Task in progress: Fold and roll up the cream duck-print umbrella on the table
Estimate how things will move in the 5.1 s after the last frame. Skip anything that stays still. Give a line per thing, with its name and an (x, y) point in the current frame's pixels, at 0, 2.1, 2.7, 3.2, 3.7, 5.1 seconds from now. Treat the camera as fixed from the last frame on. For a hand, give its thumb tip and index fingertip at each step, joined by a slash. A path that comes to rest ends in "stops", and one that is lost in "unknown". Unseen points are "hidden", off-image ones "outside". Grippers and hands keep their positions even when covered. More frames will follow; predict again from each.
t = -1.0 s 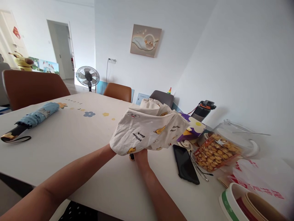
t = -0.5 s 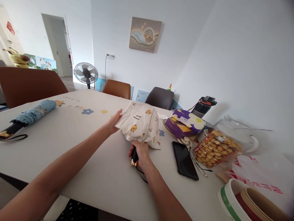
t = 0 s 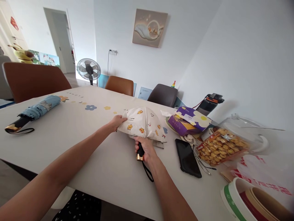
cream duck-print umbrella: (143, 126) (136, 125) (143, 131) (143, 131) (139, 128) (142, 129)
left hand: (129, 118)/(127, 119) (116, 107)/(122, 111) (126, 121)/(128, 121) (127, 118)/(129, 117) (158, 146)/(161, 145) (121, 115)/(121, 113)
right hand: (134, 137)/(138, 140) (131, 137)/(131, 137) (136, 131)/(136, 135) (133, 133)/(134, 137) (133, 138)/(145, 135) (144, 129)/(137, 137)

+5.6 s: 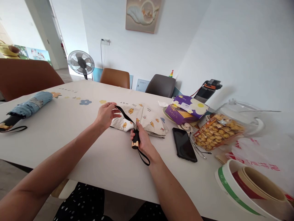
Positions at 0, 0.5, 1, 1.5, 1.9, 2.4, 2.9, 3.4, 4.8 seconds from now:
cream duck-print umbrella: (138, 119) (139, 121) (139, 120) (139, 120) (139, 119) (142, 119) (144, 116) (139, 113) (142, 119)
left hand: (117, 106)/(116, 104) (135, 127)/(136, 129) (137, 129)/(135, 129) (137, 125)/(132, 129) (130, 123)/(128, 126) (127, 111)/(129, 109) (146, 108)/(142, 112) (138, 100)/(138, 100) (156, 132)/(157, 130)
right hand: (137, 121)/(136, 127) (138, 120)/(134, 126) (142, 120)/(133, 125) (140, 119)/(133, 128) (132, 125)/(133, 129) (133, 127)/(136, 129) (133, 126)/(135, 129) (128, 126)/(128, 128) unknown

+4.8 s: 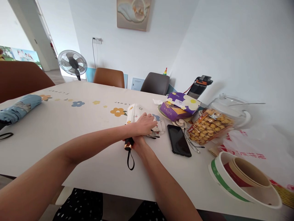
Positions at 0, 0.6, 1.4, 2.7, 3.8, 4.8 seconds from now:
cream duck-print umbrella: (136, 118) (142, 124) (134, 118) (141, 112) (138, 114) (136, 115)
left hand: (151, 130)/(153, 128) (142, 113)/(144, 113) (112, 119)/(113, 116) (123, 130)/(128, 130) (121, 115)/(119, 116) unknown

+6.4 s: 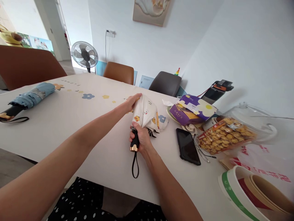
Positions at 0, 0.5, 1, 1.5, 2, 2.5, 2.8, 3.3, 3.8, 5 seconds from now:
cream duck-print umbrella: (144, 114) (144, 116) (143, 116) (146, 118) (145, 117) (145, 118) (146, 117) (144, 116) (140, 116) (137, 114)
left hand: (142, 92)/(143, 97) (161, 133)/(163, 133) (165, 125)/(167, 127) (135, 99)/(136, 99) (125, 106)/(124, 103) (130, 110)/(127, 107) (129, 110)/(131, 110) (130, 112)/(133, 109) (137, 104)/(134, 102) (135, 100)/(141, 106)

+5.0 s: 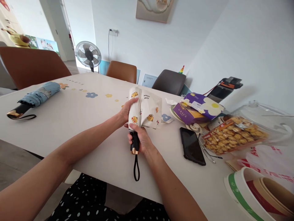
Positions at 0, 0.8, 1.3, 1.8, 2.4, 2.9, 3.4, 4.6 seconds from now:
cream duck-print umbrella: (140, 112) (145, 116) (150, 120) (148, 115) (149, 116) (146, 117) (147, 116) (149, 108)
left hand: (138, 98)/(144, 104) (146, 113)/(144, 118) (150, 114)/(149, 106) (161, 124)/(162, 127) (134, 102)/(137, 95) (122, 108)/(122, 109) (126, 109)/(122, 105) unknown
right hand: (130, 124)/(128, 126) (135, 120)/(132, 123) (136, 122)/(137, 125) (140, 121)/(137, 124) (136, 121)/(138, 125) (143, 117)/(140, 123) (140, 123)/(141, 127) (144, 119)/(145, 123)

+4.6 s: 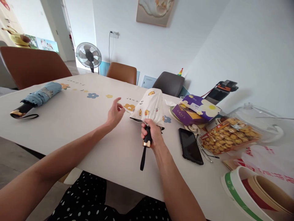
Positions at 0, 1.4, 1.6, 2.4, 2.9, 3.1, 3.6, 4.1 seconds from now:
cream duck-print umbrella: (149, 109) (147, 113) (145, 112) (143, 115) (145, 113) (145, 114) (145, 113) (150, 122)
right hand: (144, 120)/(145, 124) (144, 120)/(143, 123) (141, 121)/(140, 125) (134, 127)/(135, 132) (135, 126)/(137, 131) (134, 127)/(136, 131) (132, 124)/(131, 126) (138, 122)/(140, 125)

